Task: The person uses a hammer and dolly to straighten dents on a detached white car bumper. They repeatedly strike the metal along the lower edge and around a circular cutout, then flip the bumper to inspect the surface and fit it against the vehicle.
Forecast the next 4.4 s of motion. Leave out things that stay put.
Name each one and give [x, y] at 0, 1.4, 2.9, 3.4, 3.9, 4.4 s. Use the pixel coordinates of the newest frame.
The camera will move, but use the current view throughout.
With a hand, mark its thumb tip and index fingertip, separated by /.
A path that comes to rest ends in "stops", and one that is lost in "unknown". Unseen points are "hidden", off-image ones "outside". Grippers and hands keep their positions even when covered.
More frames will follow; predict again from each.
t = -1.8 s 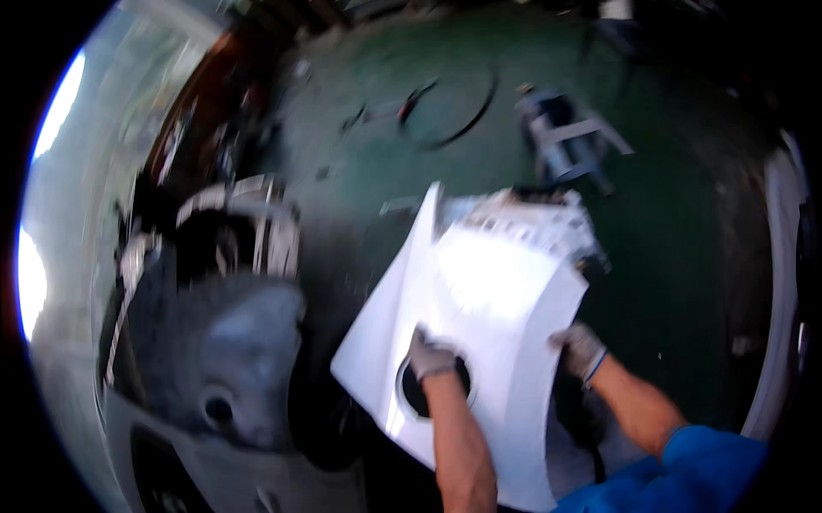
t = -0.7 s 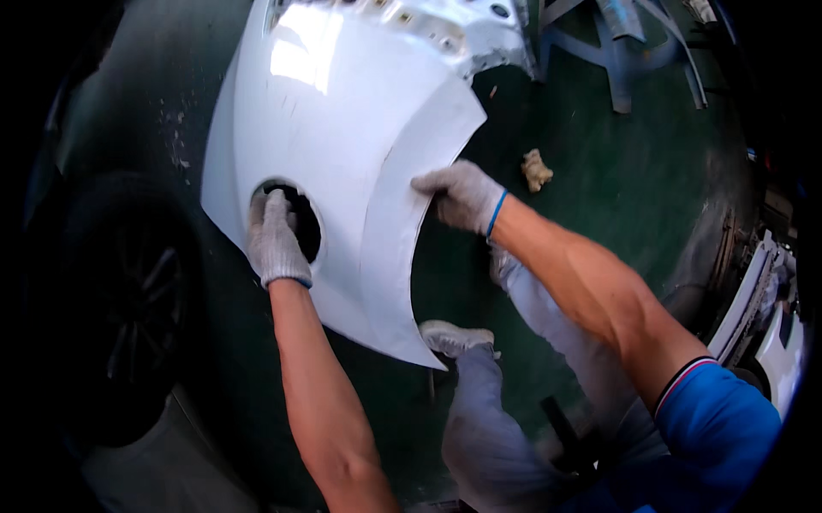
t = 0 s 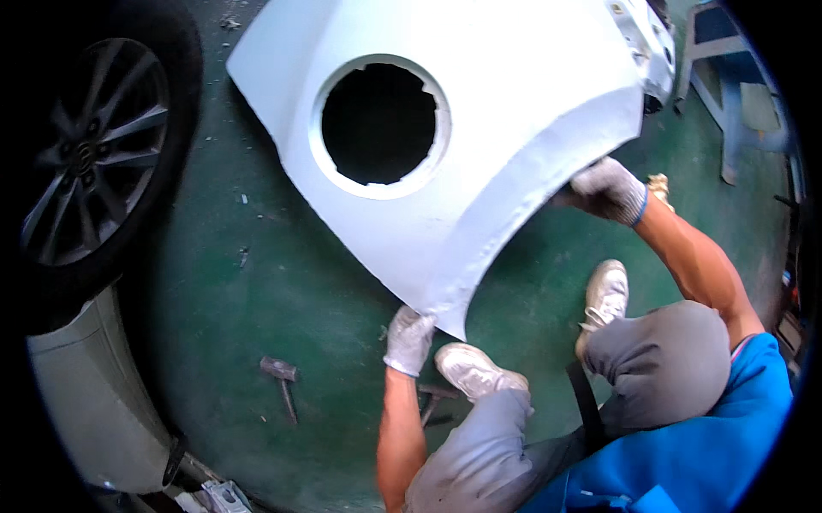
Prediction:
white car body panel with round cutout: [456, 90] [474, 72] [474, 82] [478, 70] [467, 76] [471, 91]
left hand: [429, 323]/[426, 297] [426, 333]/[423, 318] [374, 357]/[386, 325] [387, 366]/[399, 331] [380, 356]/[393, 321] [420, 359]/[409, 319]
right hand: [578, 182]/[549, 160] [494, 285]/[474, 265] [533, 262]/[500, 236] [556, 243]/[510, 202] [552, 239]/[504, 198] [534, 268]/[487, 219]

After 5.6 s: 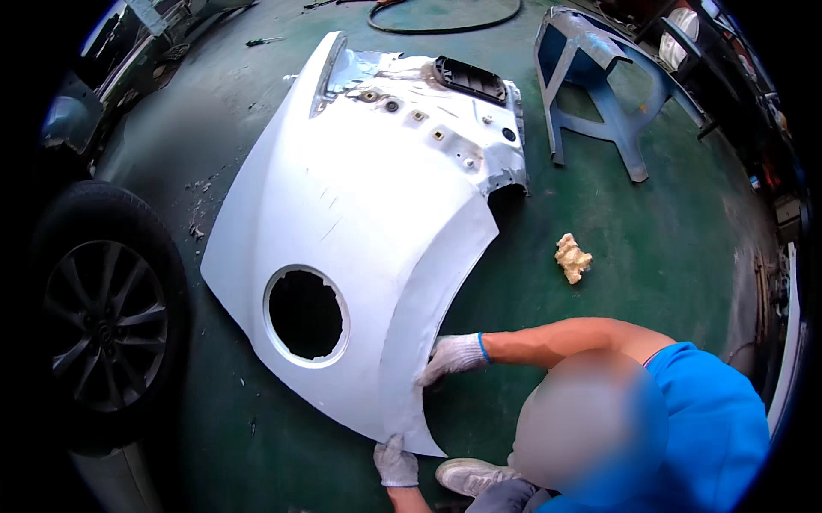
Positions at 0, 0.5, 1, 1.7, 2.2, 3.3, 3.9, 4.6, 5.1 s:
white car body panel with round cutout: [379, 224] [357, 225] [362, 196] [302, 170] [264, 154] [244, 134] stops
left hand: [401, 437]/[391, 419] [302, 426]/[298, 420] [278, 256]/[304, 248] [238, 204]/[268, 228] [288, 292]/[272, 300] [420, 254]/[407, 259] [598, 203]/[569, 201] outside outside
right hand: [421, 381]/[411, 375] [460, 364]/[451, 351] [501, 189]/[479, 200] [494, 187]/[468, 198] [415, 189]/[392, 203] [441, 188]/[434, 197] [667, 51]/[624, 79] unknown

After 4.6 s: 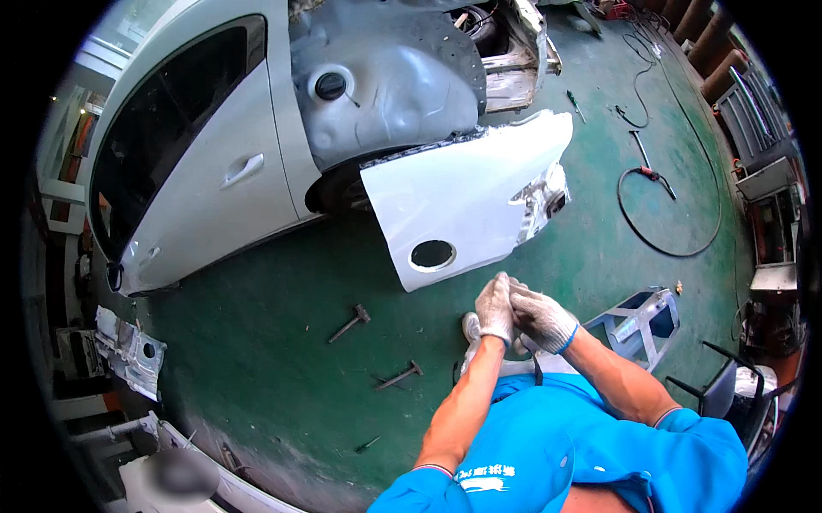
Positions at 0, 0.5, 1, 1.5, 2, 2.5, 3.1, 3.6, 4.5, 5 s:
pair of grey knit work gloves: hidden hidden hidden hidden [570, 183] [616, 121] [575, 33] [607, 65] outside outside
left hand: [500, 273]/[512, 279] [511, 213]/[523, 222] [501, 198]/[514, 207] [501, 211]/[511, 219] [545, 172]/[556, 166] [628, 107]/[615, 81] [604, 92]/[570, 93] [597, 87]/[583, 92] [621, 146]/[617, 155] [649, 129]/[645, 134]
right hand: [510, 298]/[498, 290] [553, 238]/[546, 219] [575, 222]/[554, 189] [592, 256]/[573, 247] [593, 167]/[579, 166] [585, 83]/[591, 93] [561, 22]/[560, 25] [597, 30]/[587, 31] outside outside

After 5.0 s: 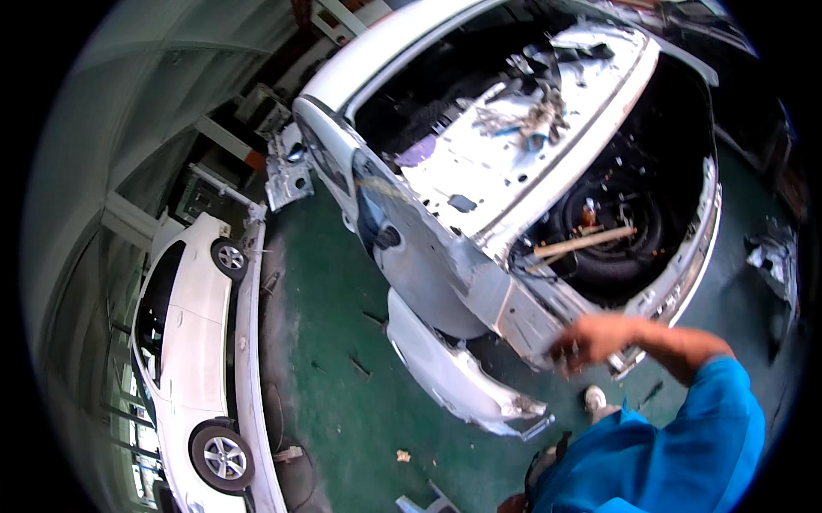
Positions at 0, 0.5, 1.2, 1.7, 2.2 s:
left hand: [526, 498]/[526, 494] [529, 480]/[532, 477] [549, 482]/[550, 478] [548, 500]/[545, 492] outside/[531, 500]
right hand: [572, 372]/[557, 358] [602, 428]/[609, 417] [613, 435]/[617, 422] [627, 414]/[632, 403] [522, 454]/[523, 454]

